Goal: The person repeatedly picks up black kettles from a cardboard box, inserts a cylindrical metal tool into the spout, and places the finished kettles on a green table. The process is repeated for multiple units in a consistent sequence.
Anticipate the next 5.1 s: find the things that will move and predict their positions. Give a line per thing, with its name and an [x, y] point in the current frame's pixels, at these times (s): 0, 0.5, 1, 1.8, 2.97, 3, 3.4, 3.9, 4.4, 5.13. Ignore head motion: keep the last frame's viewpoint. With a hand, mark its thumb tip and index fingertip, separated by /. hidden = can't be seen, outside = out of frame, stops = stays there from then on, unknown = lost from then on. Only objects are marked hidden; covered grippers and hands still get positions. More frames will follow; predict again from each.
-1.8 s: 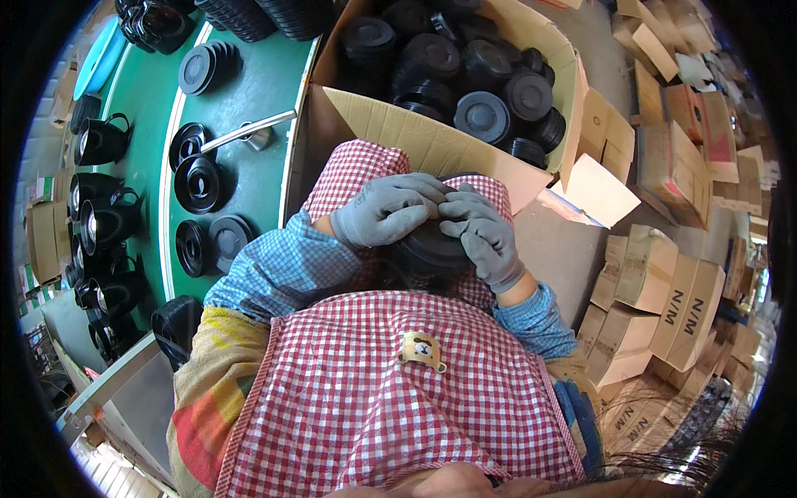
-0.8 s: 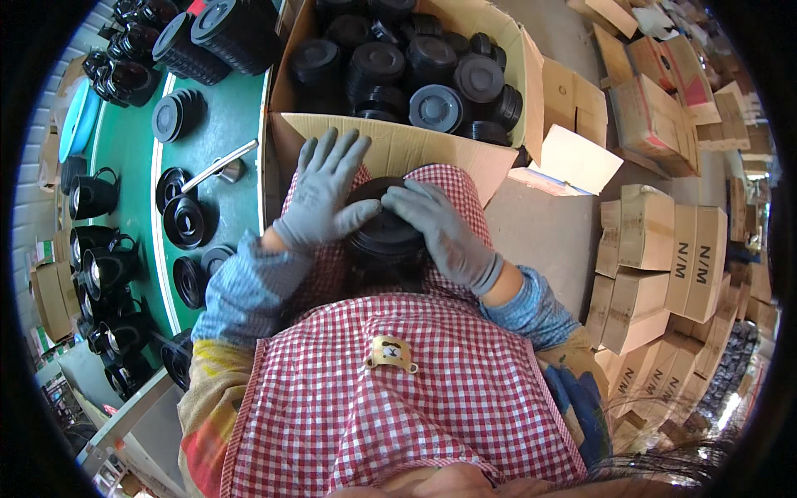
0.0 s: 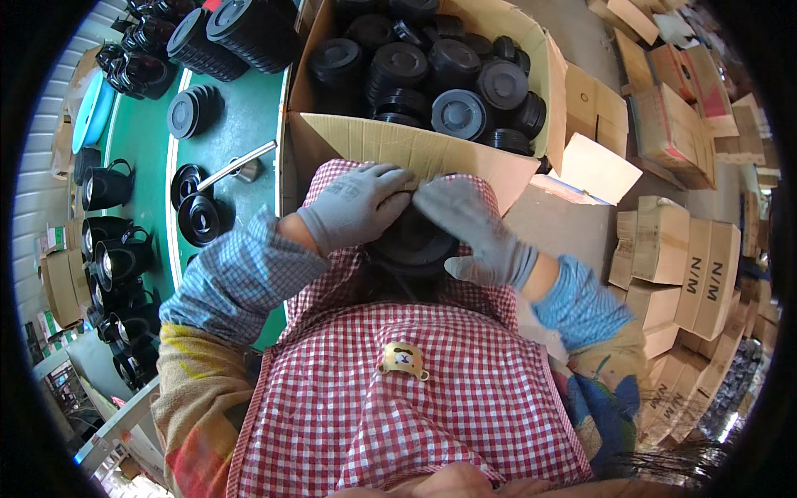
black kettle with round plastic base: [410, 243] [402, 248] [388, 262] [406, 238] stops
metal T-handle socket tool: [240, 167] [240, 167] [240, 167] [324, 165] [406, 217] [406, 215] [414, 198] [403, 193] [434, 210] [415, 206]
left hand: [415, 210]/[412, 174] [425, 209]/[442, 206] [432, 208]/[447, 191] [279, 182]/[277, 171] [383, 200]/[377, 203] [384, 195]/[378, 200] [390, 133]/[391, 119] [498, 271]/[486, 253] [416, 302]/[402, 292] [387, 217]/[402, 199]
right hand: [436, 270]/[421, 196] [414, 276]/[371, 243] [407, 286]/[363, 251] [406, 174]/[384, 115] [426, 239]/[394, 183] [426, 243]/[394, 183] [471, 163]/[391, 153] [420, 131]/[370, 153] [448, 227]/[449, 200] [414, 224]/[442, 193]

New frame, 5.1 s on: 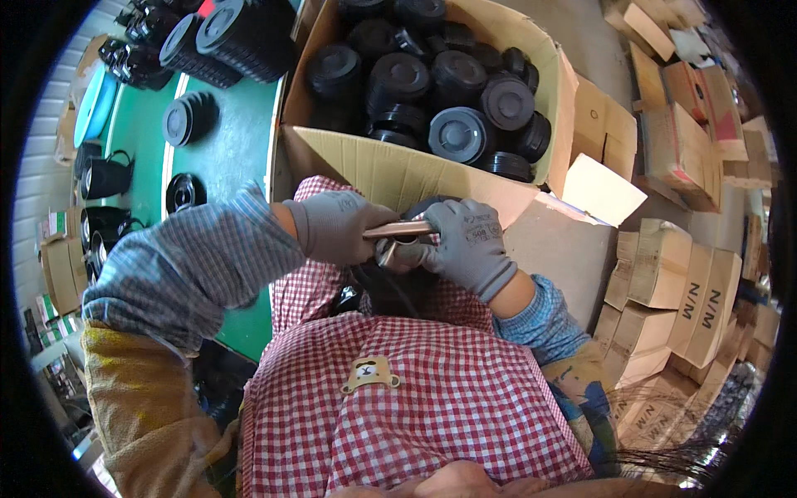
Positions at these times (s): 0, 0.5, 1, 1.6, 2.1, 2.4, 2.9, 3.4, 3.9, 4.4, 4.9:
black kettle with round plastic base: [398, 284] [398, 284] [398, 284] [403, 275] [378, 264] [364, 257] [405, 271] [407, 247] [404, 270] [398, 268] [391, 261]
metal T-handle socket tool: [398, 239] [406, 230] [405, 221] [443, 157] [221, 193] [228, 187] stops
left hand: [369, 249]/[387, 228] [397, 225]/[390, 215] [377, 169]/[380, 130] [399, 306]/[407, 264] [397, 305]/[405, 260] [319, 263]/[307, 222] [382, 324]/[366, 252] [332, 167]/[365, 160] [340, 271]/[359, 226] [354, 195]/[387, 186] [317, 176]/[346, 169]
right hand: [396, 256]/[429, 223] [418, 243]/[406, 201] [427, 250]/[421, 209] [459, 191]/[462, 146] [246, 193]/[236, 173] [266, 176]/[257, 146] [455, 219]/[428, 198] [490, 218]/[492, 178] [424, 219]/[401, 212] [447, 197]/[420, 195] [521, 244]/[492, 176]

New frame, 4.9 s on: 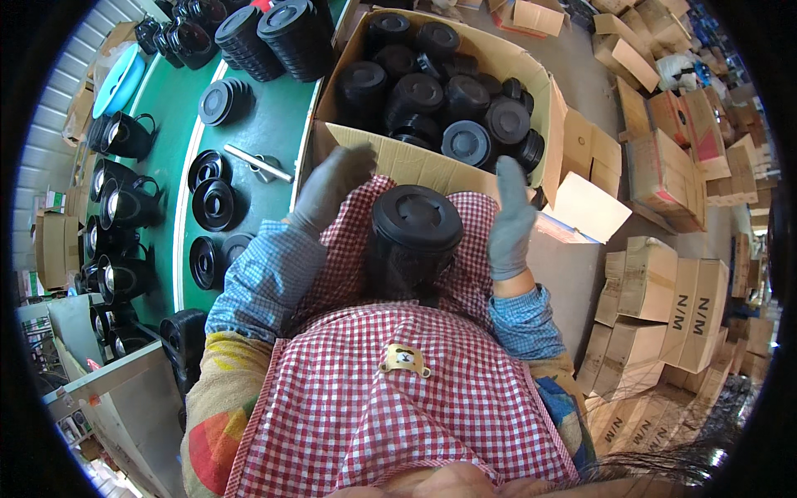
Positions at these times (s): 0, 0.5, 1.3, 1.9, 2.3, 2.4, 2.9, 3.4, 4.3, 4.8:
black kettle with round plastic base: [412, 237] [372, 272] [423, 245] stops
metal T-handle socket tool: [260, 164] [260, 164] [264, 170] [423, 200] [433, 208] [432, 207] [425, 218] [413, 191] [443, 201] [447, 211]
left hand: [356, 152]/[376, 156] [429, 220]/[448, 221] [247, 169]/[249, 157] [395, 213]/[396, 196] [410, 231]/[414, 217] [410, 228]/[415, 215] [400, 208]/[395, 211] [439, 174]/[432, 178] [411, 261]/[401, 263] [437, 221]/[431, 206]
right hand: [529, 204]/[501, 160] [385, 309]/[368, 265] [452, 206]/[441, 170] [454, 190]/[432, 172] [460, 191]/[431, 179] [460, 193]/[433, 182] [449, 229]/[449, 216] [406, 262]/[372, 199] [443, 210]/[454, 197] [453, 228]/[460, 200]

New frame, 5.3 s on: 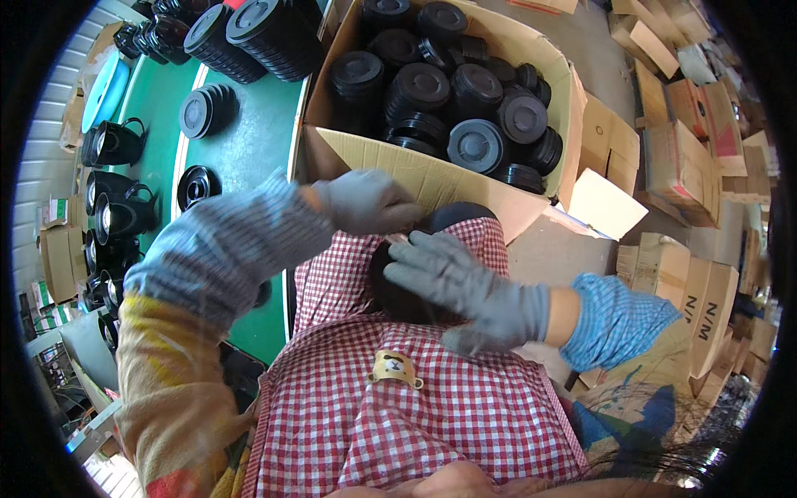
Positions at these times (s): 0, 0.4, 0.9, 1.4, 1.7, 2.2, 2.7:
metal T-handle socket tool: [398, 238] [385, 216] [419, 241] [440, 245] [446, 247] [414, 224] [418, 251]
left hand: [413, 214]/[406, 219] [441, 307]/[467, 285] [504, 314]/[502, 301] [453, 358]/[457, 344] [438, 357]/[426, 340] [350, 322]/[361, 305] [394, 280]/[414, 245]
right hand: [438, 348]/[390, 260] [507, 217]/[414, 199] [387, 196]/[359, 213] [445, 184]/[445, 214] [450, 252]/[461, 222] [417, 202]/[407, 174] [415, 236]/[430, 210]

